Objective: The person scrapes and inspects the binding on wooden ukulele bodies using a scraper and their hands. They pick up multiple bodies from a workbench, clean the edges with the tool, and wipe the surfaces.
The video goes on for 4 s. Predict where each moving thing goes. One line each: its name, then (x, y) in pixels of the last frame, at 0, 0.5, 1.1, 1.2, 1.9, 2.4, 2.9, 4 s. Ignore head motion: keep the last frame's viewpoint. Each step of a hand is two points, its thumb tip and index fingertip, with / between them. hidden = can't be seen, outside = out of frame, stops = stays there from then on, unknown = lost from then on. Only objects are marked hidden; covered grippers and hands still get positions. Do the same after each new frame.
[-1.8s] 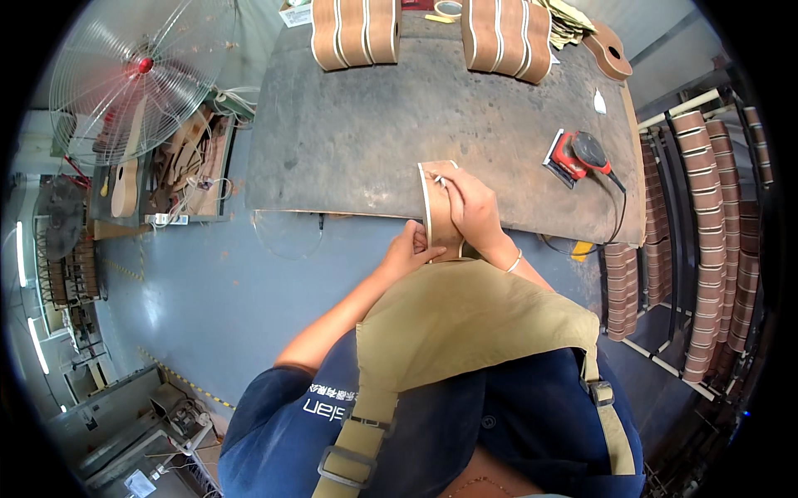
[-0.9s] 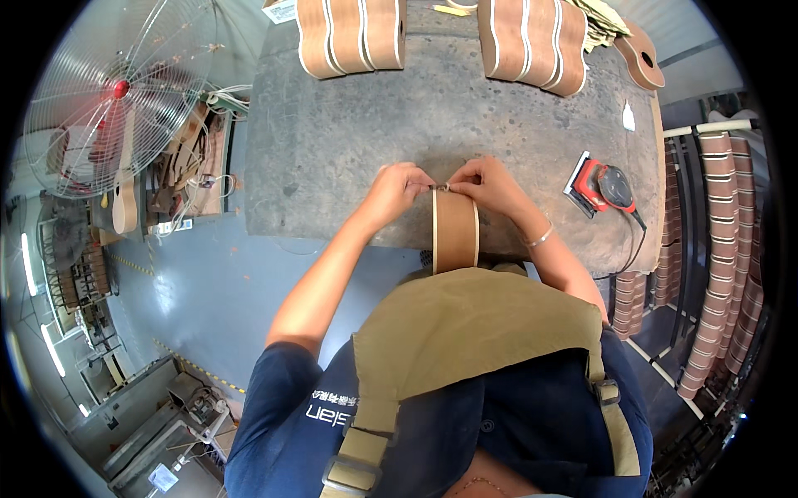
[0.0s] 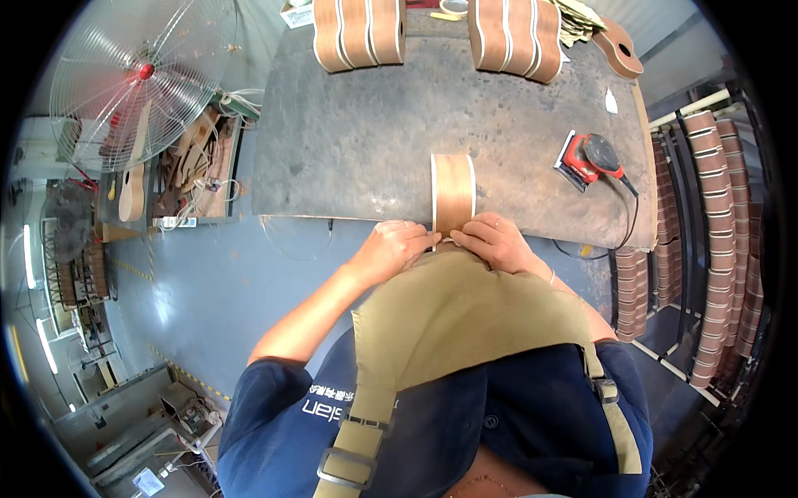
wooden ukulele body with white binding: (454, 203) (448, 196) (451, 193) (452, 189) (455, 197) (452, 188) (451, 192) (447, 186)
thin metal scraper blade: (446, 239) (460, 144) (461, 163) (461, 173) (470, 153) (460, 215) (544, 193) (441, 123)
left hand: (422, 246)/(437, 236) (444, 140)/(445, 140) (444, 164)/(447, 165) (444, 174)/(446, 176) (450, 161)/(449, 159) (439, 224)/(449, 219) (457, 207)/(469, 202) (443, 155)/(434, 122)
right hand: (472, 243)/(455, 230) (471, 146)/(463, 141) (483, 177)/(465, 164) (486, 190)/(465, 170) (489, 166)/(474, 152) (474, 234)/(466, 215) (548, 208)/(553, 194) (446, 125)/(438, 123)

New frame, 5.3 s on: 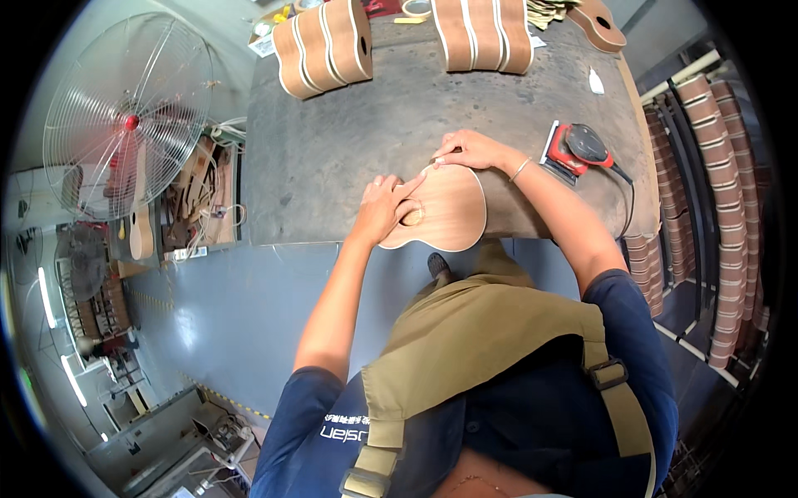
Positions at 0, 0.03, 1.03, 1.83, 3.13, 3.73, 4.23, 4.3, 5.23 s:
wooden ukulele body with white binding: (436, 209) (435, 209) (435, 215) (437, 211) (427, 203) (445, 192) stops
thin metal scraper blade: (435, 164) (433, 165) (434, 159) (469, 214) (473, 268) (537, 198) (447, 132) (434, 128) (475, 176)
left hand: (418, 208)/(423, 176) (416, 205)/(422, 175) (432, 225)/(432, 182) (439, 221)/(435, 177) (417, 256)/(414, 223) (440, 158)/(422, 134) (412, 149)/(402, 142) (411, 153)/(402, 141) (407, 146)/(403, 144)
right hand: (444, 163)/(437, 162) (442, 163)/(435, 162) (440, 164)/(431, 162) (469, 217)/(468, 207) (481, 248)/(467, 245) (538, 202)/(537, 199) (452, 134)/(445, 132) (439, 131)/(431, 129) (479, 179)/(470, 175)

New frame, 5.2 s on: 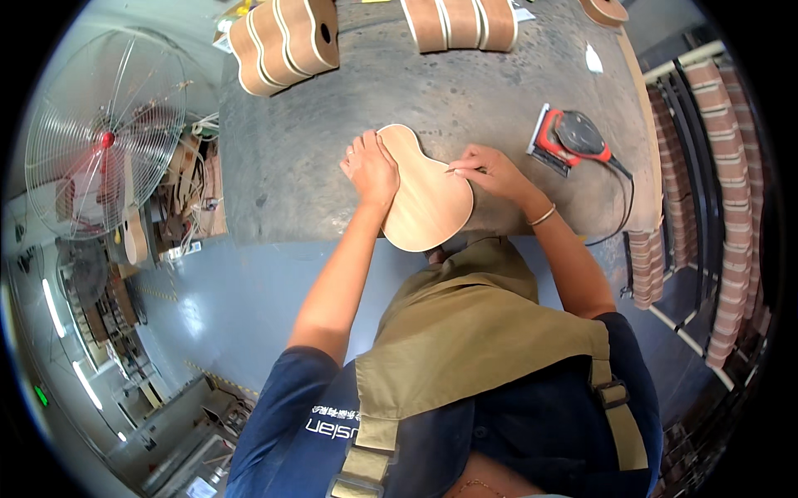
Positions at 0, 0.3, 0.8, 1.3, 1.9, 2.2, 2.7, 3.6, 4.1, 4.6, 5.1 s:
wooden ukulele body with white binding: (421, 192) (420, 191) (420, 196) (424, 178) (426, 175) (426, 174) (426, 171) (370, 85) (384, 12) (388, 19) (388, 19)
wooden ukulele body with white binding: (311, 35) (311, 35) (311, 35) (311, 35) (311, 35) (311, 35) (311, 35) (311, 35) (311, 35) (309, 29) (336, 73)
thin metal scraper blade: (454, 171) (463, 220) (446, 247) (419, 115) (472, 169) (452, 189) (437, 232) (492, 232) (518, 224) (506, 222) (487, 228)
left hand: (379, 140)/(376, 137) (378, 132)/(374, 132) (407, 140)/(386, 126) (421, 194)/(388, 189) (425, 185)/(391, 180) (422, 181)/(391, 174) (424, 179)/(391, 172) (363, 100)/(360, 92) (369, 16)/(382, 18) (335, 47)/(303, 34) (359, 111)/(308, 88)
right hand: (459, 174)/(448, 170) (459, 227)/(456, 215) (446, 245)/(436, 245) (426, 118)/(418, 116) (473, 174)/(470, 162) (453, 195)/(449, 183) (434, 240)/(424, 235) (487, 233)/(486, 230) (516, 226)/(517, 222) (505, 223)/(505, 218) (489, 229)/(487, 224)

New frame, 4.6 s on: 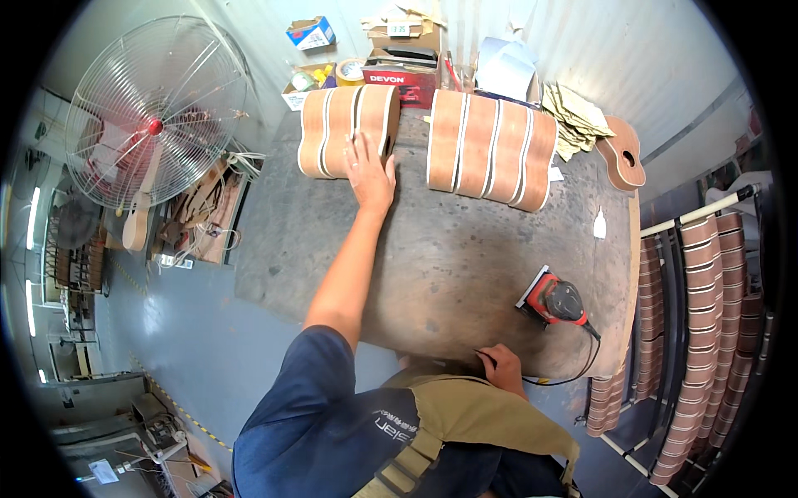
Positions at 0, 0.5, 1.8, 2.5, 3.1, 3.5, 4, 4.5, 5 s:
wooden ukulele body with white binding: (375, 131) (386, 186) (420, 353) (419, 354) (416, 350) (415, 352) (414, 352) (414, 356) (418, 334)
thin metal scraper blade: (483, 355) (466, 357) (438, 304) (419, 313) (407, 345) (405, 343) (407, 333) (404, 364) (436, 292)
left hand: (390, 157)/(369, 135) (391, 229)/(356, 191) (399, 316)/(402, 298) (397, 311)/(406, 311) (385, 333)/(395, 334) (381, 339)/(390, 338) (386, 330)/(393, 330) (387, 361)/(391, 362) (427, 290)/(426, 291)
right hand: (481, 355)/(482, 352) (466, 359)/(466, 354) (446, 311)/(442, 304) (431, 319)/(430, 315) (419, 343)/(418, 335) (421, 348)/(415, 342) (423, 341)/(418, 336) (430, 372)/(420, 366) (450, 295)/(443, 287)

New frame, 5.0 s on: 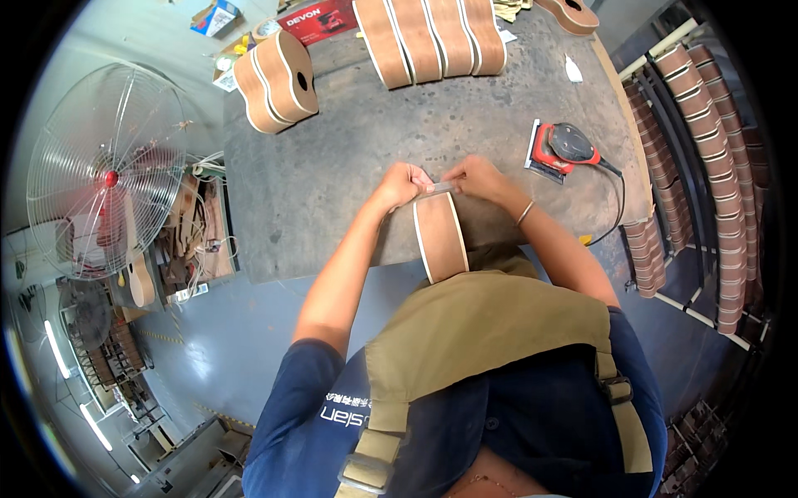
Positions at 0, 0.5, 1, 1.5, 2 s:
thin metal scraper blade: (440, 187) (450, 229) (451, 228) (444, 198) (485, 203)
left hand: (431, 188)/(430, 190) (428, 231)/(433, 231) (427, 234)/(431, 233) (426, 208)/(428, 208) (455, 269)/(442, 204)
right hand: (455, 185)/(445, 180) (477, 232)/(454, 219) (478, 235)/(457, 222) (471, 207)/(454, 201) (504, 223)/(498, 205)

